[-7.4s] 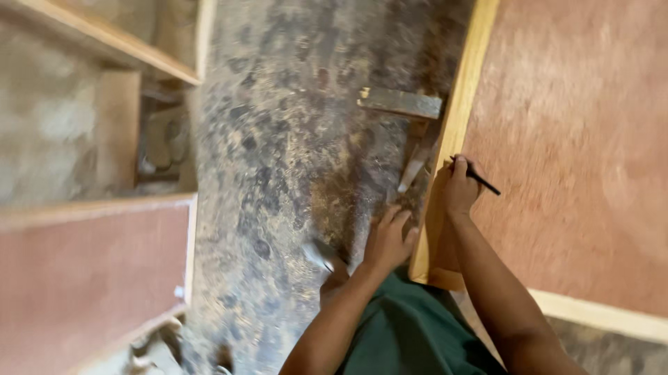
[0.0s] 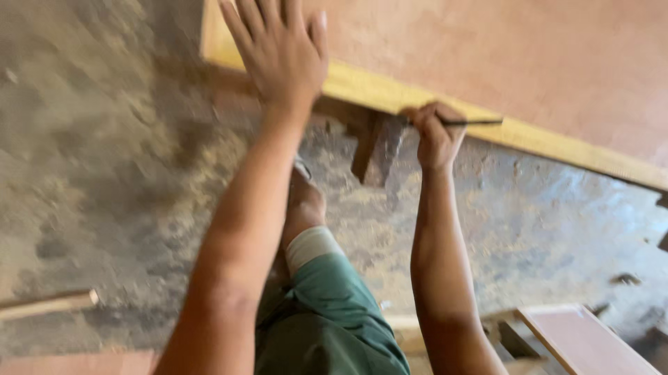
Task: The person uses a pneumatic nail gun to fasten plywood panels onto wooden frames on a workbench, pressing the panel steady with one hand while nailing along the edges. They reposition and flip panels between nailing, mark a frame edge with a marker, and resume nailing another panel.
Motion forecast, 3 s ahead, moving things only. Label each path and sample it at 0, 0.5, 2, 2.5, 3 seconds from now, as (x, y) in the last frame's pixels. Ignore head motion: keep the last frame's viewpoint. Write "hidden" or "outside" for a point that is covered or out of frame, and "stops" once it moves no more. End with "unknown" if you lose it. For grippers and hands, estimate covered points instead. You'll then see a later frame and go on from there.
thin black marker: (459, 123) (465, 122) hidden outside hidden

